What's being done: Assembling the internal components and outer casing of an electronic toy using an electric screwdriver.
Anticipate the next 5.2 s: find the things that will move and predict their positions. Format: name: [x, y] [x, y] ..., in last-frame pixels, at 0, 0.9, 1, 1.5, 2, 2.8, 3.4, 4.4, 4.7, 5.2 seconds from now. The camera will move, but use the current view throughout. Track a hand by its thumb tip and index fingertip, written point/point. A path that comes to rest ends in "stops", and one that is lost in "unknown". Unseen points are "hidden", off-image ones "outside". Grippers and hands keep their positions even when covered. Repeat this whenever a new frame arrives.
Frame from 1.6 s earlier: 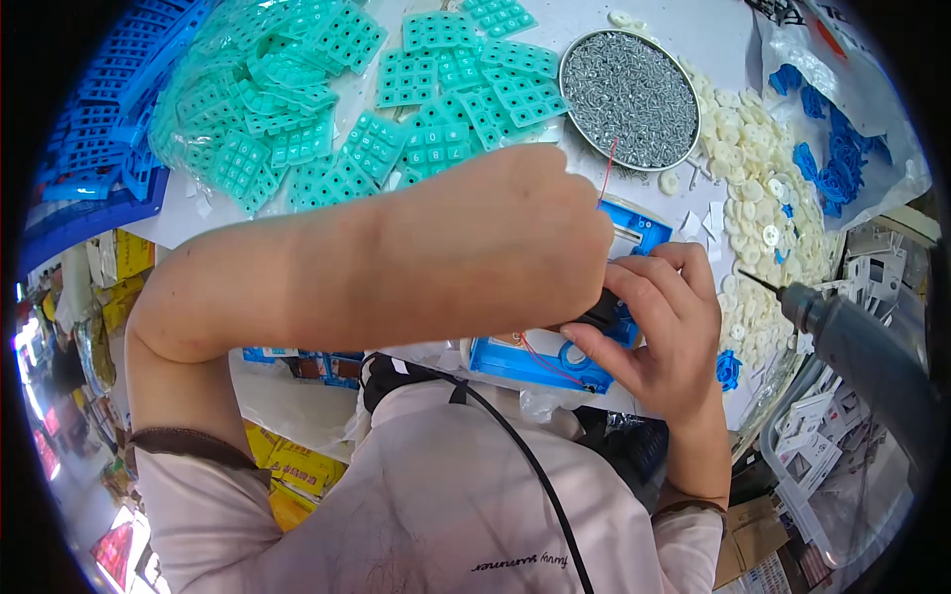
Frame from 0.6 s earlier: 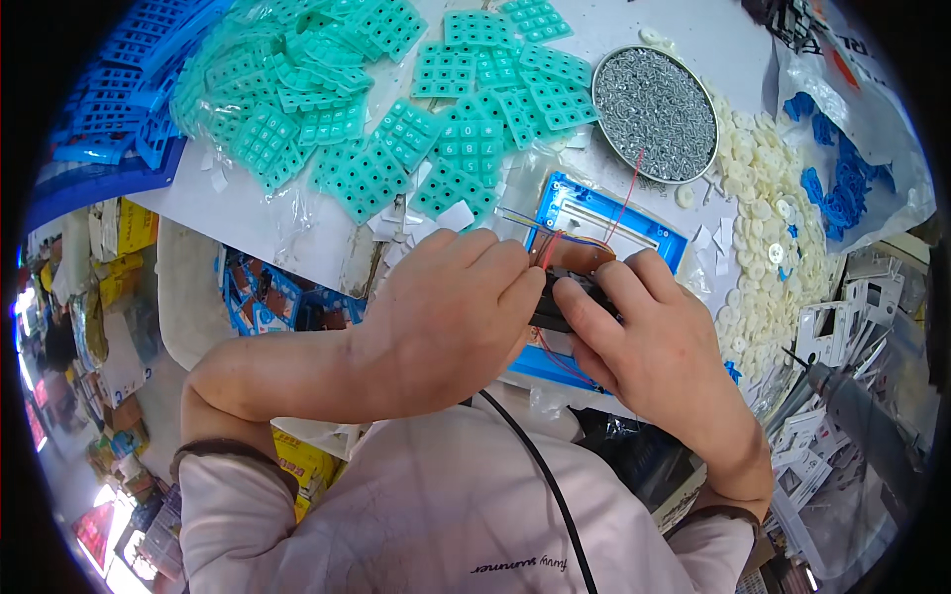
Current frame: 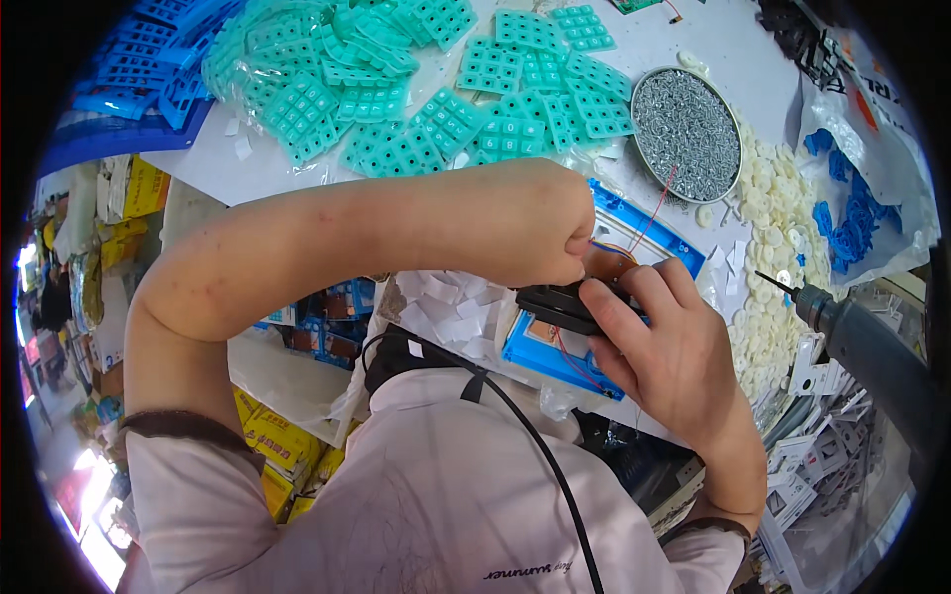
black plastic motor module: [568, 306] [602, 304] [604, 302] [605, 293] [604, 295] [600, 297] [600, 294] [623, 277] [662, 255] [633, 135]
gray electric screwdriver: [874, 353] [874, 353] [874, 353] [874, 353] [884, 381] [807, 461] [768, 429] [876, 426] stops
left hand: [562, 274]/[538, 262] [605, 258]/[589, 246] [604, 258]/[585, 247] [674, 154]/[667, 144] [687, 166]/[692, 156] [562, 330]/[579, 270] [564, 317]/[591, 270] [583, 293]/[603, 246] [627, 207]/[639, 181] [657, 226]/[667, 207]
right hand: [605, 343]/[592, 288] [613, 336]/[618, 272] [612, 337]/[626, 270] [621, 337]/[665, 279] [874, 427]/[914, 339] [771, 507]/[821, 425] [710, 445]/[762, 371] [672, 366]/[802, 351] [674, 300]/[704, 260] [657, 158]/[648, 117]

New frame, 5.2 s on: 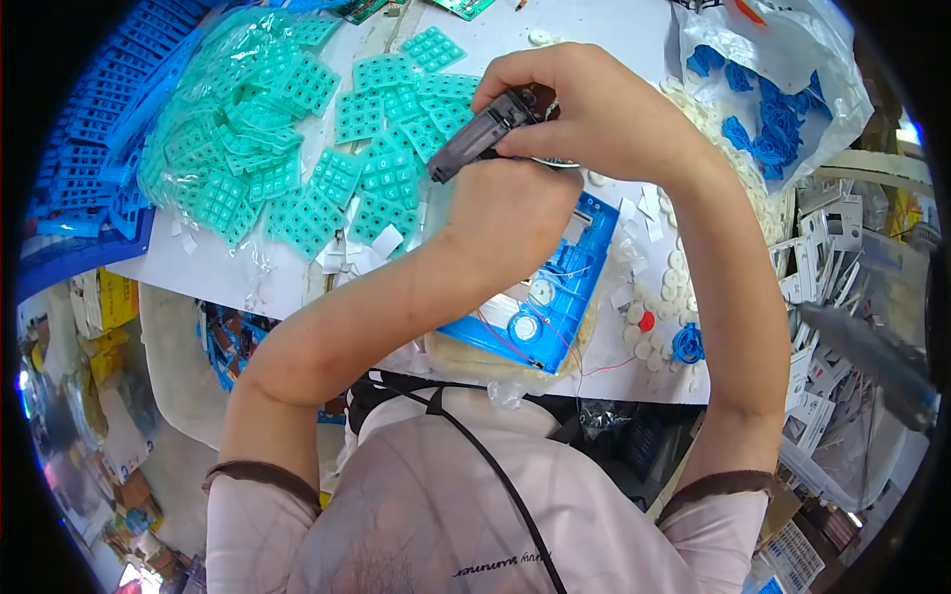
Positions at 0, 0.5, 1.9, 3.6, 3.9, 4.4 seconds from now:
black plastic motor module: [487, 129] [499, 150] [540, 220] [530, 214] [526, 213] [532, 208]
blue toy casing with circuit board: [532, 279] [484, 271] [517, 284] stops
left hand: [552, 202]/[557, 181] [480, 265]/[489, 248] [475, 261]/[511, 229] [461, 244]/[482, 182] stops
right hand: [512, 141]/[492, 108] [520, 173]/[532, 142] [553, 251]/[572, 207] [566, 235]/[565, 197] [559, 230]/[559, 194] [567, 228]/[567, 193]

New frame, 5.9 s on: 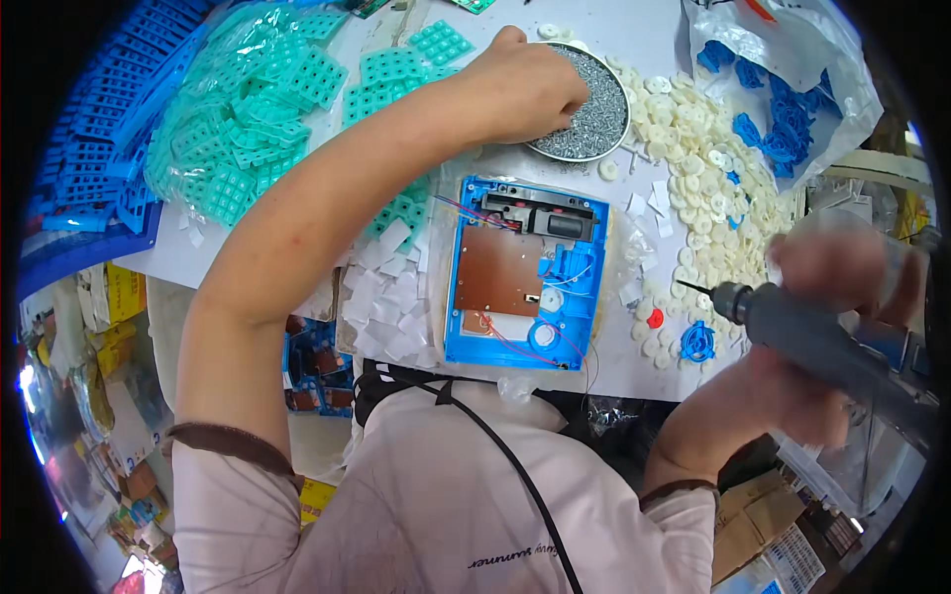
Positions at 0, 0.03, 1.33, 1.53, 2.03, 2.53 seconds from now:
black plastic motor module: [541, 218] [541, 218] [541, 218] [541, 218] [579, 229] hidden
blue toy casing with circuit board: [525, 276] [525, 276] [525, 276] [525, 276] [532, 284] [241, 376]
gray electric screwdriver: [826, 349] [820, 347] [795, 276] [775, 256] [816, 243] [851, 378]
left hand: [558, 116]/[553, 112] [561, 117]/[555, 115] [535, 246]/[555, 213] [538, 245]/[558, 214] [537, 251]/[560, 219] [217, 388]/[206, 325]
right hand: [853, 423]/[908, 276] [841, 408]/[894, 241] [743, 233]/[743, 175] [674, 194]/[691, 174] [782, 275]/[742, 120] [746, 126]/[750, 114]

